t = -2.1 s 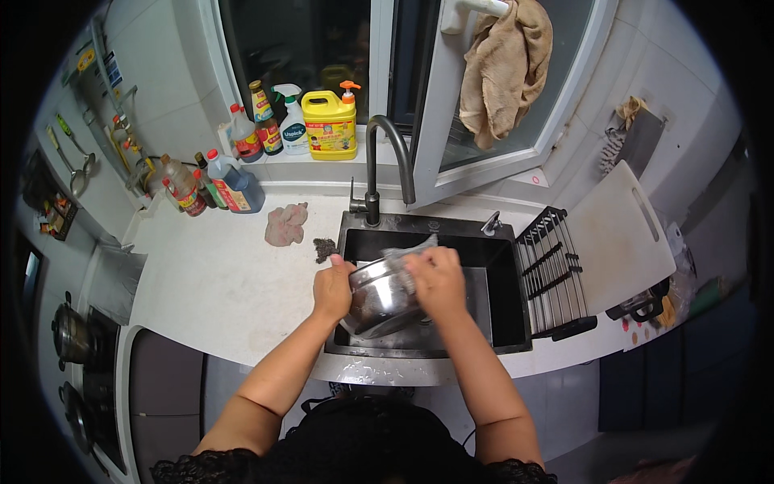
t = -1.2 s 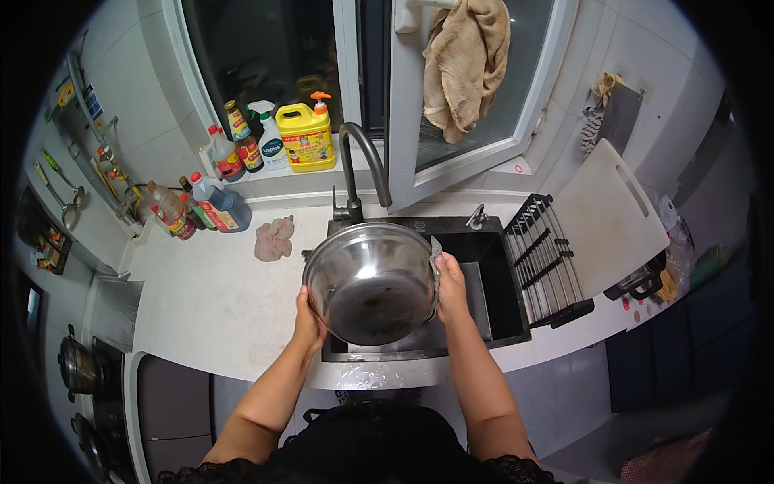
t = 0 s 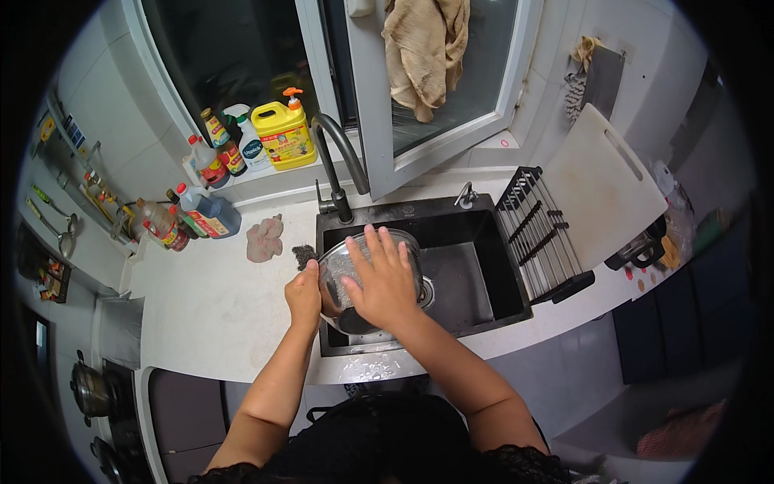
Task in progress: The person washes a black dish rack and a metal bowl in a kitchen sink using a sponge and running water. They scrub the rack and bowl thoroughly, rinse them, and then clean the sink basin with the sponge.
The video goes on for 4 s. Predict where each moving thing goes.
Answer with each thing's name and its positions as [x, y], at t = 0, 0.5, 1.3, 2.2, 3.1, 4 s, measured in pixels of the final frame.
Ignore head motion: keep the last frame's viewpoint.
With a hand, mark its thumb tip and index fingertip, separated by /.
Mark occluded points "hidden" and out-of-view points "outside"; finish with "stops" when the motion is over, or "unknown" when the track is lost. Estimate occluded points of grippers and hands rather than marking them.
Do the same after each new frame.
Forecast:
stainless steel bowl: [360, 284] [358, 278] [368, 276] [363, 278] [378, 299] [369, 285]
gray scouring sponge cloth: [345, 272] [363, 277] [399, 245] [407, 238] [398, 261] [370, 253]
left hand: [308, 262]/[321, 279] [301, 285]/[325, 285] [309, 280]/[333, 280] [297, 273]/[321, 269] [341, 262]/[341, 282] [321, 269]/[337, 292]
right hand: [355, 273]/[361, 235] [363, 277]/[375, 240] [392, 252]/[411, 223] [410, 238]/[405, 225] [406, 254]/[417, 267] [384, 264]/[389, 245]

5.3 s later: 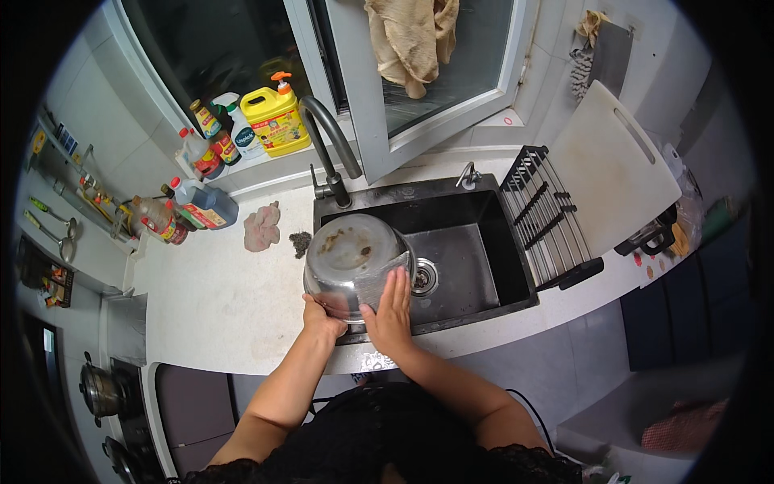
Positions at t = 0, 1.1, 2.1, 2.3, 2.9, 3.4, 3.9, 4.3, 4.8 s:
stainless steel bowl: [357, 265] [357, 259] [367, 243] [374, 255] [376, 248] [370, 255] [374, 261] [372, 261] [379, 255]
gray scouring sponge cloth: [380, 282] [413, 224] [402, 282] [427, 232] [438, 242] [436, 230] [440, 230] [431, 221] [420, 248]
left hand: [304, 293]/[324, 285] [304, 282]/[327, 279] [324, 283]/[345, 275] [330, 288]/[352, 282] [331, 285]/[354, 276] [316, 281]/[338, 271] [317, 280]/[343, 274] [321, 229]/[331, 242] [337, 266]/[351, 282]
right hand: [371, 297]/[399, 265] [415, 236]/[412, 229] [395, 284]/[388, 281] [425, 245]/[416, 250] [427, 244]/[419, 249] [428, 239]/[424, 247] [436, 236]/[429, 237] [425, 233]/[420, 233] [413, 277]/[410, 267]

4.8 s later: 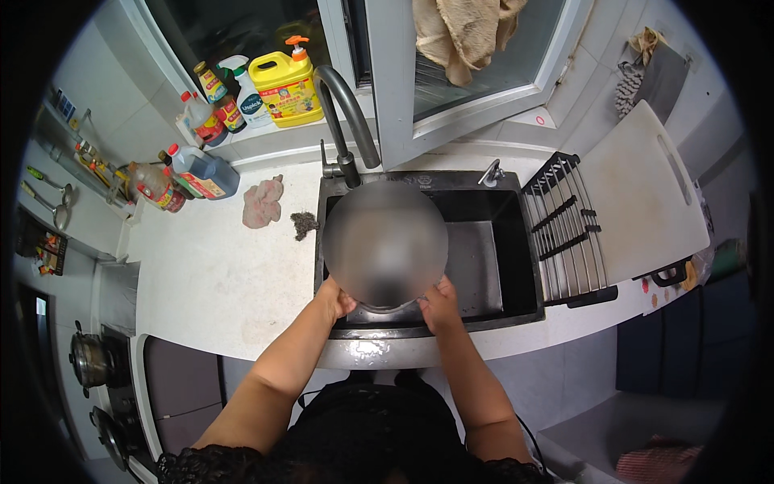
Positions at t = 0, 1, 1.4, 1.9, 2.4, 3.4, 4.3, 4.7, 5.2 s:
stainless steel bowl: [386, 248] [400, 259] [407, 273] [401, 270] [413, 280] [415, 276] [390, 229] [394, 250] [388, 255]
gray scouring sponge cloth: [431, 247] [403, 292] [403, 244] [413, 271] [440, 219] [402, 216] [395, 271] [423, 275] [424, 269]
left hand: [339, 254]/[353, 271] [366, 300]/[353, 256] [371, 309]/[372, 284] [365, 309]/[361, 276] [379, 319]/[376, 288] [386, 313]/[363, 268] [366, 280]/[359, 256] [359, 292]/[358, 269] [351, 294]/[354, 278]
right hand: [421, 279]/[418, 267] [411, 289]/[411, 280] [410, 250]/[406, 247] [415, 271]/[413, 267] [427, 218]/[432, 221] [386, 216]/[393, 222] [410, 286]/[398, 270] [429, 288]/[420, 277] [430, 287]/[421, 277]

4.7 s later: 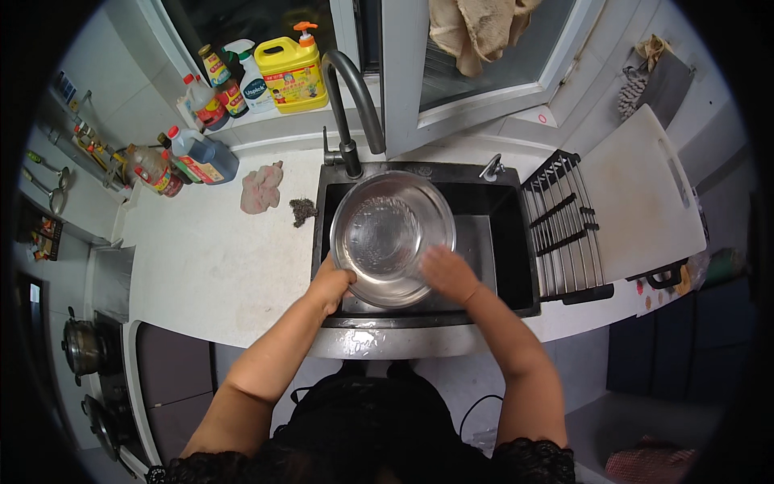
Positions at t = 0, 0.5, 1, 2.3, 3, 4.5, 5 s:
stainless steel bowl: [393, 238] [387, 244] [386, 245] [379, 233] [378, 246] [414, 254] [409, 250]
gray scouring sponge cloth: [421, 265] [422, 259] [425, 246] [371, 293] [399, 289] [361, 270] [364, 264]
left hand: [357, 280]/[356, 257] [349, 282]/[352, 266] [349, 285]/[350, 268] [361, 287]/[360, 269] [347, 284]/[339, 259] [373, 299]/[378, 279] [368, 292]/[373, 274]
right hand: [427, 279]/[418, 267] [427, 277]/[418, 267] [427, 272]/[420, 258] [390, 300]/[384, 289] [415, 301]/[412, 290] [385, 270]/[353, 244] [377, 271]/[362, 252]

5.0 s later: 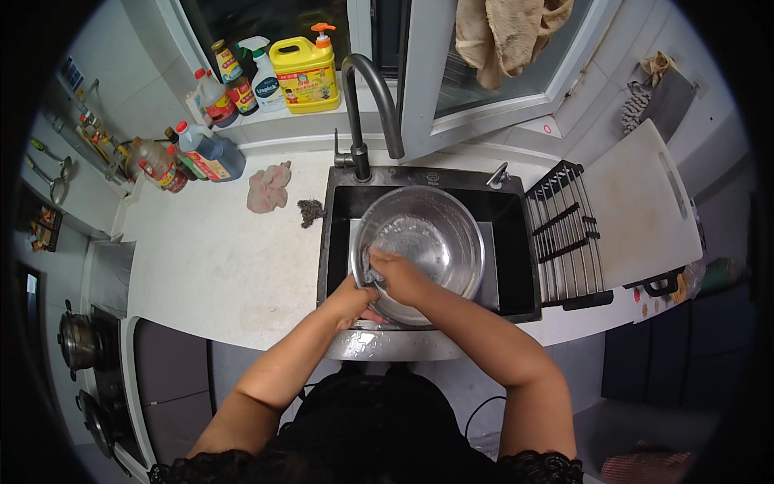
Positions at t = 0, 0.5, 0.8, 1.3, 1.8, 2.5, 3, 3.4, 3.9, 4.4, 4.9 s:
stainless steel bowl: [418, 254] [421, 258] [393, 228] [389, 226] [388, 248] [382, 246] [373, 244] [353, 252] [281, 242] [274, 242] [280, 235]
gray scouring sponge cloth: [373, 267] [389, 239] [379, 274] [382, 275] [378, 300] [389, 295] [390, 293] [436, 241] [438, 292] [401, 319] [403, 324]
left hand: [377, 294]/[382, 277] [378, 293]/[379, 272] [354, 276]/[336, 234] [362, 280]/[337, 242] [364, 289]/[362, 276] [353, 283]/[353, 270] [344, 279]/[342, 263] [317, 286]/[320, 278] [261, 282]/[264, 281] [244, 282]/[253, 291] [334, 320]/[321, 304]
right hand: [385, 274]/[370, 255] [390, 262]/[383, 243] [397, 293]/[383, 272] [399, 287]/[385, 267] [396, 304]/[394, 301] [403, 301]/[398, 294] [402, 299]/[392, 286] [449, 265]/[441, 245] [448, 305]/[437, 284] [407, 341]/[404, 316] [404, 327]/[405, 330]

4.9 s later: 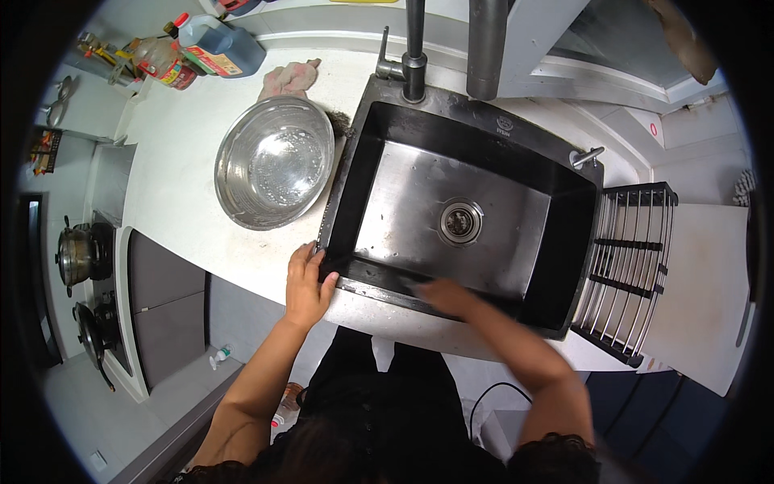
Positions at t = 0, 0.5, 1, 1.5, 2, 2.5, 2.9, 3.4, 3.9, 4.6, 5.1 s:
gray scouring sponge cloth: [416, 288] [357, 266] [390, 224] [402, 216] [506, 257] [496, 171] [543, 188] [495, 154] [521, 162] [470, 131] [421, 148]
left hand: [333, 275]/[321, 253] [336, 264]/[329, 239] [334, 265]/[329, 238] [333, 268]/[327, 241] [329, 268]/[324, 240] [329, 267]/[323, 240] [331, 268]/[328, 241] [476, 177]/[490, 143] [441, 169]/[458, 140] [413, 246]/[408, 211] [413, 271]/[408, 237]
right hand: [416, 293]/[417, 294] [362, 266]/[357, 264] [400, 235]/[396, 230] [417, 218]/[414, 211] [518, 250]/[528, 247] [503, 167]/[503, 169] [544, 185]/[546, 183] [504, 155]/[507, 156] [517, 153]/[528, 159] [483, 132]/[491, 122] [438, 140]/[428, 132]

